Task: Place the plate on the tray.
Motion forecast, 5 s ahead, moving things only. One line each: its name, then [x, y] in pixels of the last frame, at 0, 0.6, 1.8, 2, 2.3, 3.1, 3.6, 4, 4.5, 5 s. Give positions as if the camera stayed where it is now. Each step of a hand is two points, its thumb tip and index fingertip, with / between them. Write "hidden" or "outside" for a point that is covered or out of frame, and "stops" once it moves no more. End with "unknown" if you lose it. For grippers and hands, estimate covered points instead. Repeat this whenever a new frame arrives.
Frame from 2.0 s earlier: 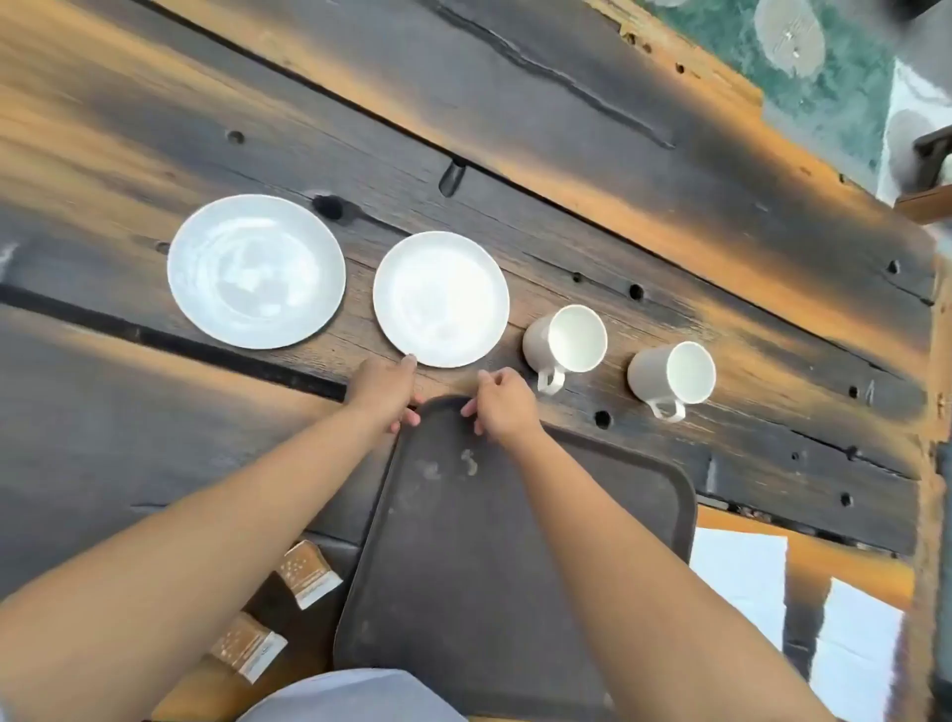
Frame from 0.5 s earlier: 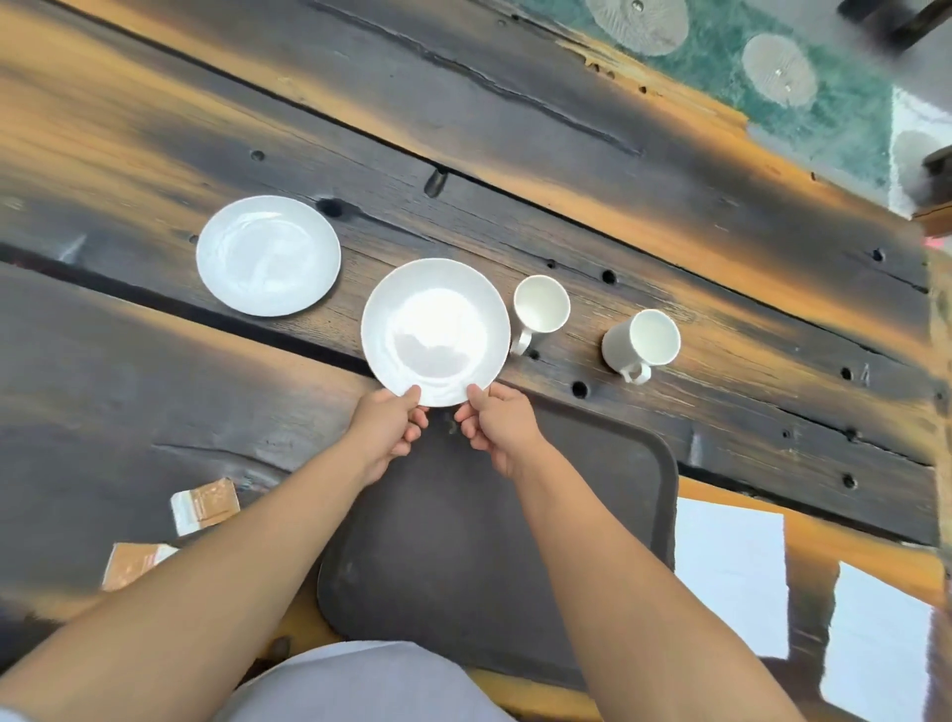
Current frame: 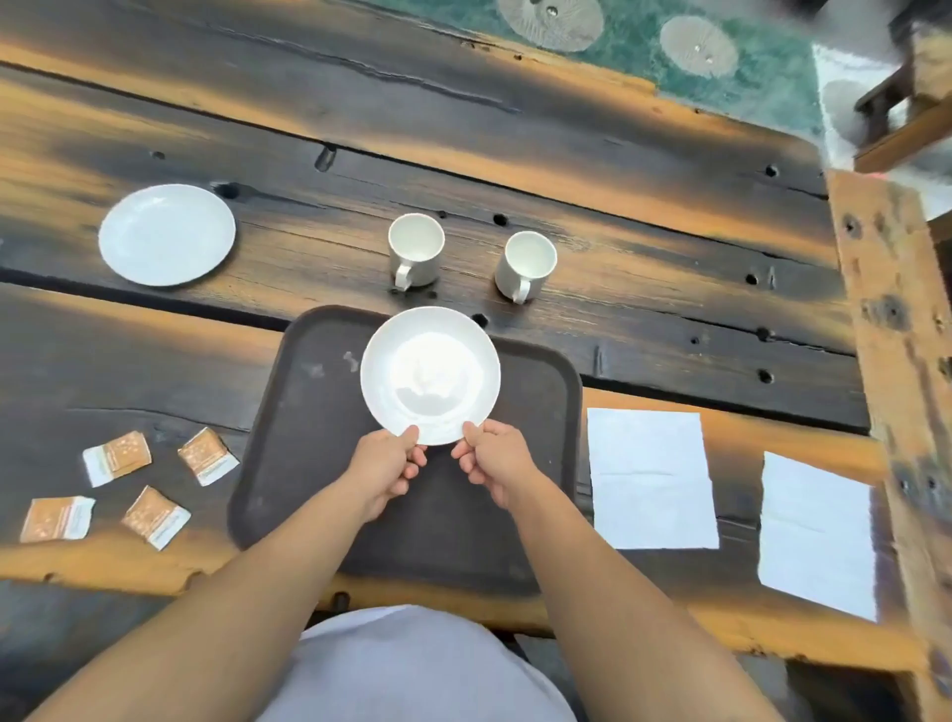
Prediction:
white plate: [430, 375] [500, 414] [519, 402] stops
white plate: [167, 234] [167, 234] [167, 234] [167, 234] [167, 234] [167, 234] [167, 234] [167, 234] [167, 234] [190, 244]
left hand: [414, 430]/[422, 447] [477, 462]/[485, 484] [498, 444]/[502, 462] [500, 443]/[504, 464] [502, 448]/[502, 469] [422, 474]/[425, 494] [264, 451]/[260, 475] [164, 394]/[155, 415] [120, 293]/[123, 317] [127, 256]/[131, 288]
right hand: [467, 426]/[458, 439] [530, 468]/[517, 477] [547, 450]/[534, 458] [547, 450]/[535, 457] [550, 451]/[536, 461] [486, 471]/[477, 483] [342, 450]/[340, 473] [250, 377]/[242, 403] [227, 294]/[223, 313] [223, 258]/[218, 282]

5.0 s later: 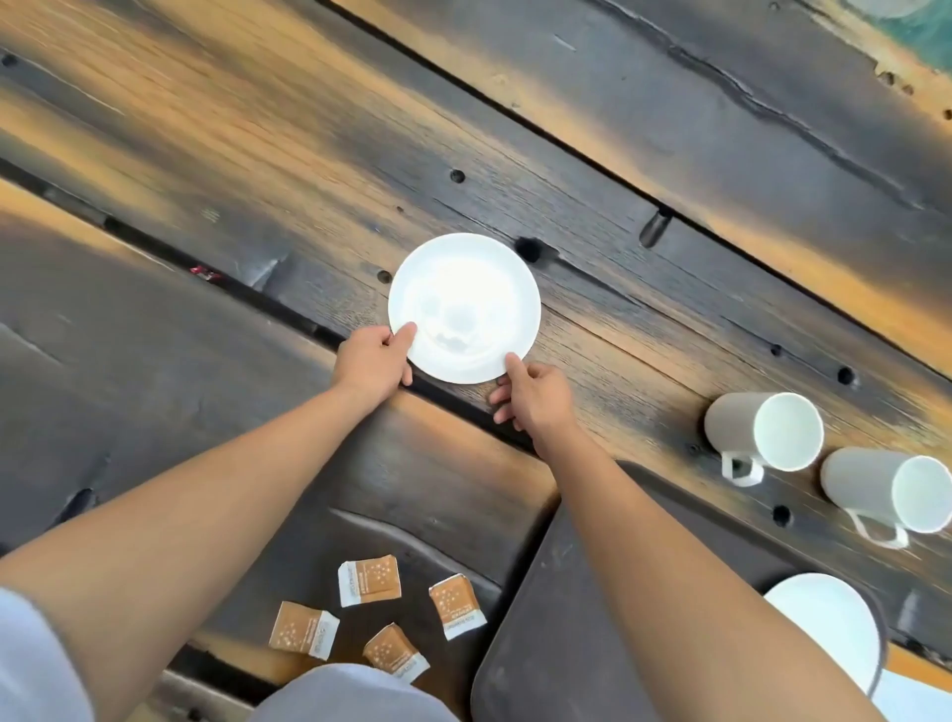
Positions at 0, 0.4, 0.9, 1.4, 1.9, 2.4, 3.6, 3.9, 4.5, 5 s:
white plate: [464, 307] [464, 323] [501, 406] [569, 531] [640, 610] [678, 640] [664, 598] [661, 586] [673, 588] [686, 602]
left hand: [405, 323]/[403, 368] [409, 344]/[416, 367] [440, 445]/[449, 471] [509, 568]/[511, 610] [594, 656]/[601, 693] [631, 692]/[630, 713] [601, 617]/[598, 653] [599, 602]/[596, 637] [606, 586]/[603, 621] [608, 612]/[606, 628]
right hand: [513, 358]/[499, 385] [504, 377]/[508, 388] [554, 489]/[555, 509] [622, 624]/[631, 653] [694, 697]/[691, 717] outside [703, 668]/[718, 704] [697, 654]/[703, 678] [702, 650]/[706, 672] [714, 673]/[715, 676]

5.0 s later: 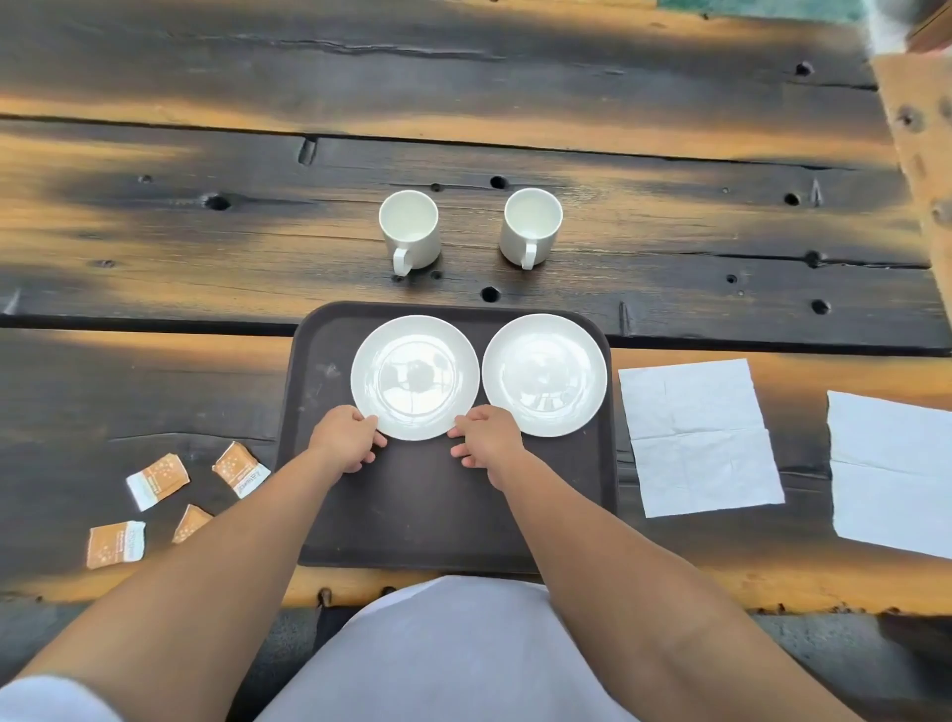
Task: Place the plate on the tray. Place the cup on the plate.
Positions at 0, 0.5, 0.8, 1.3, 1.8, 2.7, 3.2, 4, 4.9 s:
white mug: [530, 226] [530, 226] [530, 226] [530, 226] [530, 226] [530, 226] [530, 225] [530, 262] [553, 362]
left hand: [366, 417]/[372, 431] [380, 436]/[383, 450] [428, 437]/[432, 448] [507, 454]/[510, 467] [542, 444]/[544, 459] [495, 262]/[498, 274] [506, 247]/[510, 202] [510, 290]/[513, 244] [531, 394]/[523, 355]
right hand: [463, 420]/[461, 420] [492, 431]/[483, 437] [524, 433]/[513, 439] [591, 460]/[580, 468] [634, 501]/[626, 502] [589, 309]/[584, 310] [554, 263]/[552, 239] [529, 300]/[531, 269] [564, 389]/[560, 361]

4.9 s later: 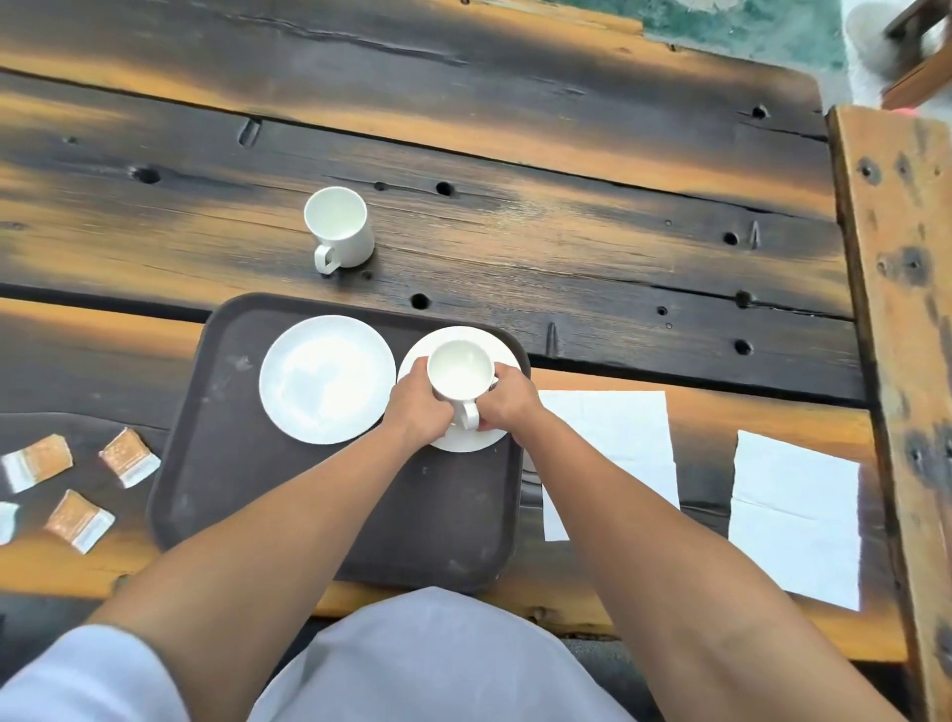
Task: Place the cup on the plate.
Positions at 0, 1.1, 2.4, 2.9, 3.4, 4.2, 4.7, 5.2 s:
white mug: [339, 226] [339, 226] [342, 228] [345, 245] [318, 306] [323, 345] [322, 356] [319, 363]
left hand: [437, 408]/[438, 367] [404, 363]/[402, 358] [341, 257]/[329, 212] [354, 274]/[336, 237] [327, 337]/[308, 296] [318, 378]/[307, 340] [317, 386]/[294, 340] [300, 403]/[286, 369]
right hand: [473, 406]/[477, 376] [522, 355]/[514, 345] [358, 268]/[364, 231] [361, 291]/[355, 263] [334, 351]/[331, 324] [343, 386]/[344, 356] [344, 390]/[346, 348] [344, 401]/[356, 365]

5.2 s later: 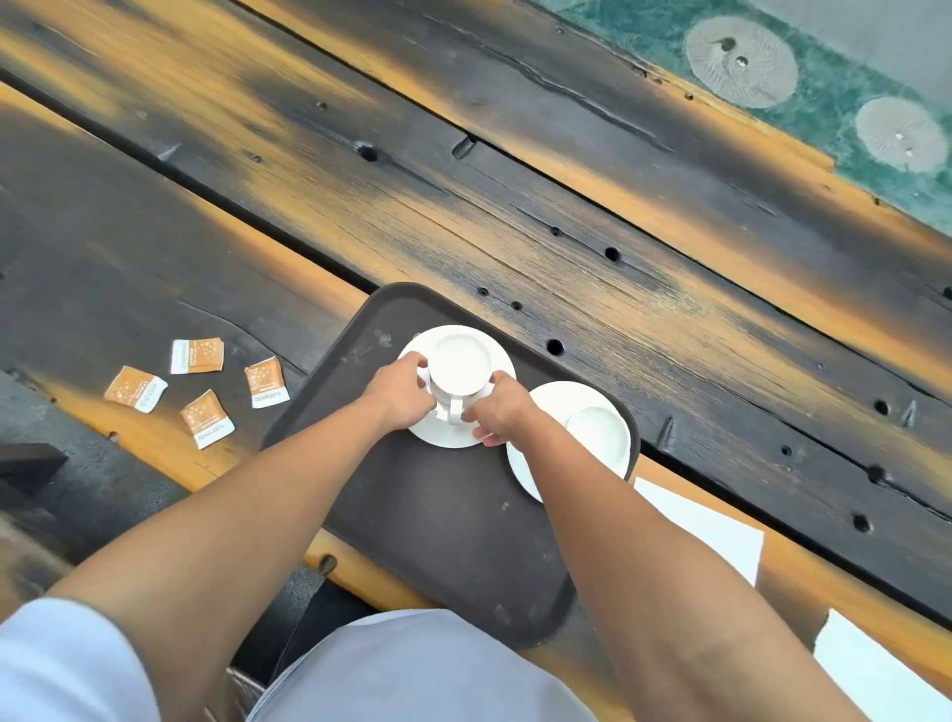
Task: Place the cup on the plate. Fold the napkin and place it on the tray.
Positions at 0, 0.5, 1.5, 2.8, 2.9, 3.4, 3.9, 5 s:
white paper napkin: [711, 533] [711, 533] [711, 533] [683, 577] [680, 573] [689, 572] [701, 590] [684, 626]
left hand: [428, 399]/[424, 363] [444, 470]/[451, 476] [590, 592]/[582, 602] [643, 488]/[641, 475] [642, 485]/[640, 472] [643, 497]/[646, 482] [653, 506]/[658, 506] [611, 604]/[620, 608]
right hand: [467, 413]/[483, 384] [489, 468]/[488, 460] [639, 673]/[626, 658] [761, 543]/[761, 529] [758, 540]/[761, 529] [776, 551]/[765, 534] [795, 580]/[785, 570] [769, 672]/[752, 662]

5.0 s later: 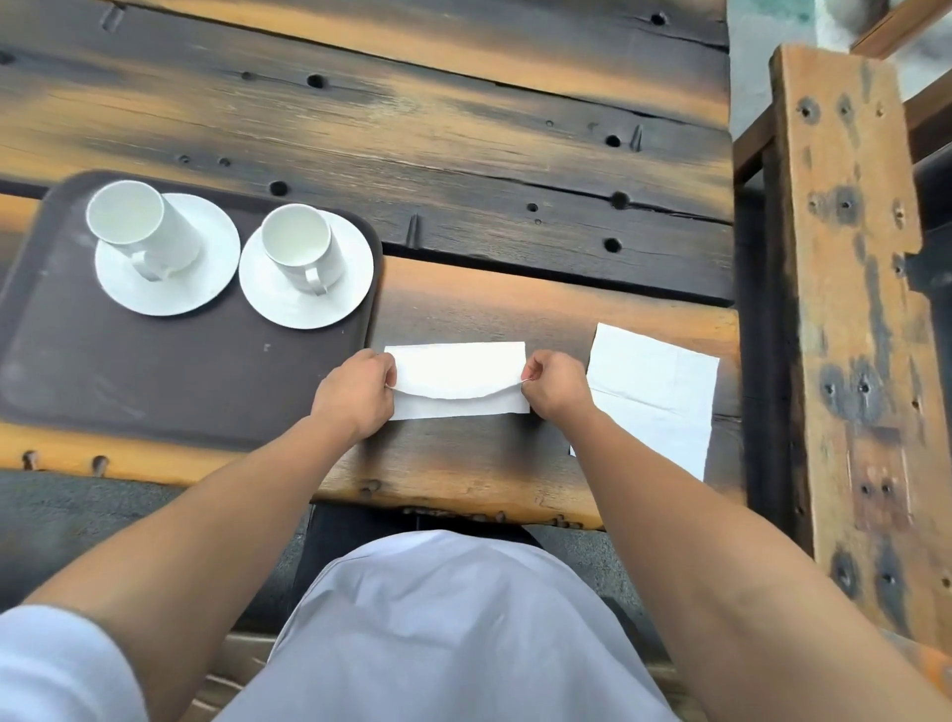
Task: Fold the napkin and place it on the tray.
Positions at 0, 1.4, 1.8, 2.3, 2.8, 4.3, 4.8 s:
white paper napkin: [457, 380] [490, 371] stops
left hand: [378, 385]/[390, 386] [442, 365]/[452, 364] [549, 371]/[551, 377] [591, 354]/[589, 356] [602, 332]/[602, 319] [611, 332]/[625, 315] [609, 370]/[614, 370]
right hand: [540, 386]/[526, 386] [612, 397]/[597, 389] [683, 436]/[675, 429] [704, 432]/[695, 427] [707, 369]/[716, 360] [717, 377]/[716, 364] [732, 407]/[741, 399]

